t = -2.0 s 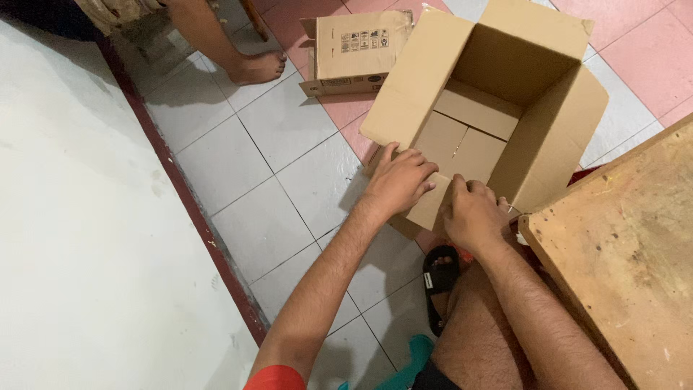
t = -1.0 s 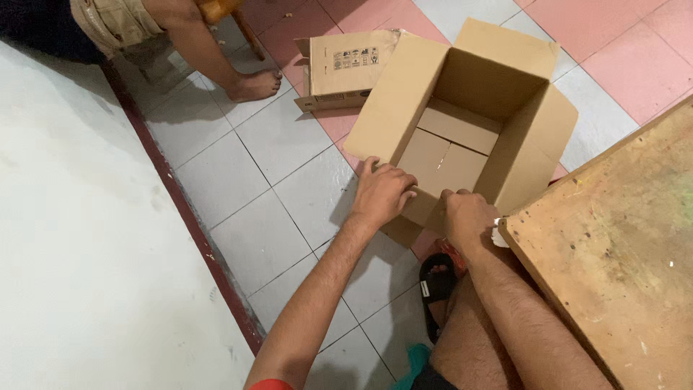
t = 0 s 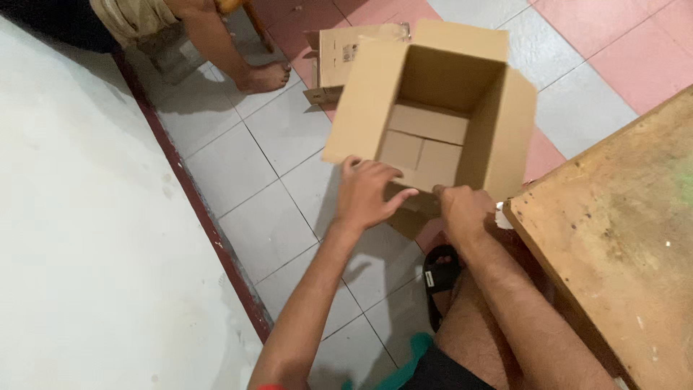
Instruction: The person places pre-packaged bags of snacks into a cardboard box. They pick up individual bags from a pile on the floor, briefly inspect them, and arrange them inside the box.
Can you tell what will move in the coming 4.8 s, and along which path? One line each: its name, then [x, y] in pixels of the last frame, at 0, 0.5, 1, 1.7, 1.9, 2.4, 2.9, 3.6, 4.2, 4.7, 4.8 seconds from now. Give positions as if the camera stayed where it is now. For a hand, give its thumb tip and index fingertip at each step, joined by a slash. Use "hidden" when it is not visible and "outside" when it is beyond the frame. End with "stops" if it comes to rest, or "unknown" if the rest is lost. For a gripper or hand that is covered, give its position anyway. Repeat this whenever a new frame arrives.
large open cardboard box: [435, 125] [372, 123] [396, 109] [432, 137] [566, 180] outside outside outside outside outside outside
left hand: [415, 190]/[402, 177] [325, 183]/[303, 169] [336, 164]/[327, 148] [311, 167]/[308, 137] [366, 182]/[370, 148] outside/[686, 167] [492, 194]/[518, 202] [536, 349]/[547, 327] unknown
right hand: [455, 207]/[437, 200] [410, 219]/[405, 219] [423, 209]/[415, 204] [510, 244]/[591, 161] [670, 338]/outside outside outside outside outside outside outside

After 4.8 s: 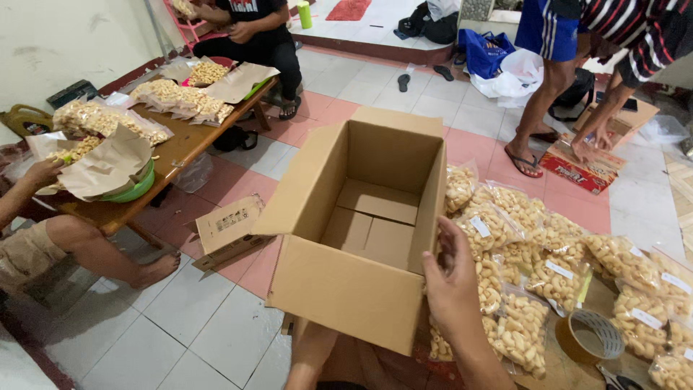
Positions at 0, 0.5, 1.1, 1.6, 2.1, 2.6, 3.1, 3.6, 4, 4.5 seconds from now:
large open cardboard box: [360, 219] [364, 218] [366, 204] [370, 195] [364, 200] [383, 209] [390, 204] [387, 206] [386, 207] [390, 211]
left hand: [370, 344]/[359, 326] [322, 257]/[319, 237] [343, 252]/[313, 260] [342, 249]/[314, 254] [335, 252]/[310, 260] [341, 249]/[324, 257] [350, 263]/[339, 254] [357, 276]/[330, 263] [358, 276]/[326, 264] [361, 275]/[334, 260]
right hand: [426, 254]/[436, 217] [434, 257]/[422, 229] [428, 252]/[414, 232] [428, 255]/[418, 224] [425, 260]/[414, 229] [440, 260]/[428, 231] [445, 254]/[430, 230] stops

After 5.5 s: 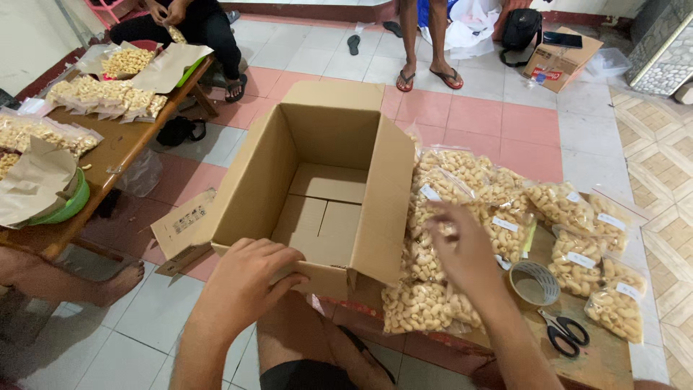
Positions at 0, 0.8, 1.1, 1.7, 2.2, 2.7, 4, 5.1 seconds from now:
clear bag of snacks: [435, 197] [460, 167] [391, 153] [323, 205] [344, 243] [346, 253] stops
left hand: [304, 277]/[295, 269] [325, 276]/[309, 264] [326, 275]/[310, 265] [325, 271]/[305, 269] [326, 273]/[306, 265] [326, 271]/[307, 266] [328, 272]/[308, 263] [295, 274]/[281, 260]
right hand: [425, 222]/[425, 198] [476, 180]/[477, 150] [416, 150]/[421, 122] [326, 191]/[319, 178] [350, 226]/[346, 220] [355, 233]/[355, 232] [347, 234]/[348, 238] [347, 244]/[347, 243]

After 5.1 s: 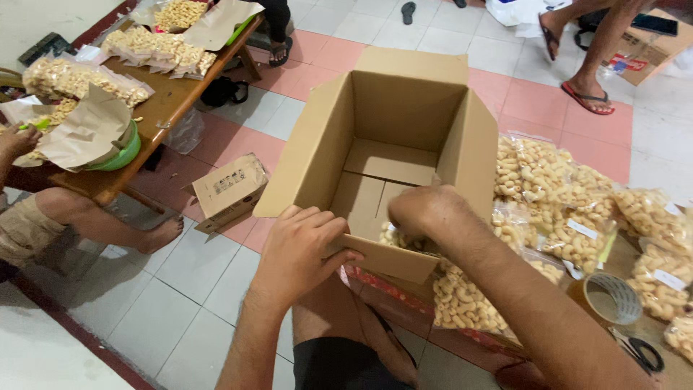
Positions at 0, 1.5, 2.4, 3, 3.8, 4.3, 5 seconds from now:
clear snack bag with red zip strip: hidden outside [552, 297] outside outside stops
yellow sticker backing sheet: [606, 247] [606, 247] [606, 247] [606, 247] [606, 247] [614, 243] [628, 237]
labelled clear bag of snacks: [574, 238] [574, 238] [574, 238] [574, 238] [574, 238] [573, 233] [587, 242]
left hand: [354, 256]/[342, 240] [455, 327]/[443, 261] [468, 288]/[449, 234] [542, 381]/[542, 363] [542, 345]/[545, 318] [541, 344]/[546, 319] [535, 344]/[539, 320]
right hand: [405, 230]/[403, 228] [564, 256]/[661, 250] [512, 277]/[552, 242] [692, 356]/outside [651, 262]/[640, 262] [560, 227]/[591, 243] [640, 230]/[692, 209]

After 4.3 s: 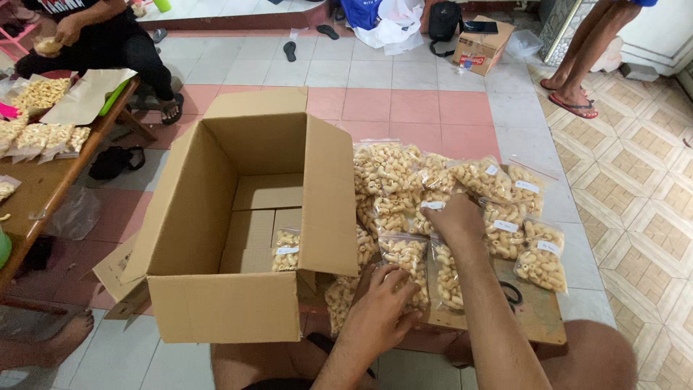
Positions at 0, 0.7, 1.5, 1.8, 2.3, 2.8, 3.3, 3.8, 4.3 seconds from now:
yellow sticker backing sheet: [457, 211] [452, 204] [510, 253] [469, 278] [445, 275] [426, 269] [428, 274] [435, 275] [446, 266]
small white price sticker: hidden hidden [487, 262] [467, 288] [465, 278] hidden hidden hidden hidden
labelled clear bag of snacks: [431, 211] [420, 218] stops
left hand: [418, 314]/[417, 291] [416, 316]/[414, 294] [427, 285]/[423, 268] [445, 282]/[425, 243] [446, 281]/[429, 262] [447, 287]/[446, 282] [450, 291]/[457, 286] [454, 292]/[457, 283] [444, 287]/[441, 278]
right hand: [420, 209]/[447, 215] [450, 197]/[480, 171] [536, 254]/[557, 215] [503, 265]/[514, 235] [468, 285]/[473, 272] [463, 289]/[462, 279] [468, 287]/[464, 283] [475, 285]/[471, 284] [478, 287]/[473, 284]

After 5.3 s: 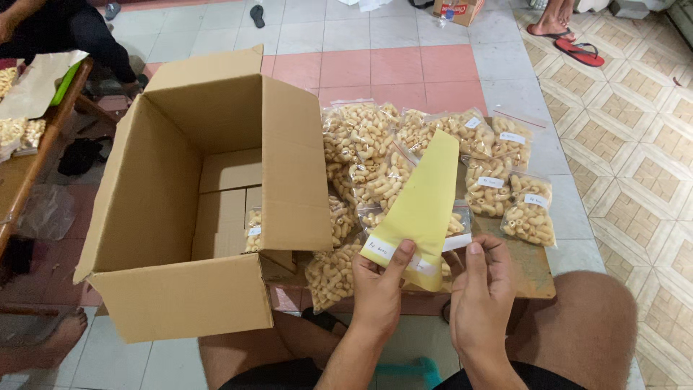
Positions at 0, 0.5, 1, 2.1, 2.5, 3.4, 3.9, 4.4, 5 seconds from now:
clear snack bag with red zip strip: [458, 223] [458, 223] [458, 223] [458, 223] [446, 239] [438, 231] [446, 227] [450, 233] [453, 228]
yellow sticker backing sheet: [418, 217] [409, 192] [375, 177] [380, 200] stops
small white price sticker: [457, 242] [476, 240] [518, 227] [471, 239] [470, 237] [446, 238] stops
left hand: [411, 242]/[408, 227] [385, 219]/[380, 208] [373, 199]/[358, 199] [406, 246]/[424, 260] [433, 254]/[418, 221] [440, 247]/[423, 221] [451, 256]/[449, 233] [451, 239]/[426, 216] [438, 237]/[414, 206]
right hand: [476, 244]/[470, 245] [494, 239]/[489, 237] [539, 232]/[536, 230] [473, 243]/[476, 242] [473, 247]/[475, 242] [451, 254]/[443, 237] [459, 246]/[449, 235] [459, 237]/[465, 236] [461, 231]/[493, 218]

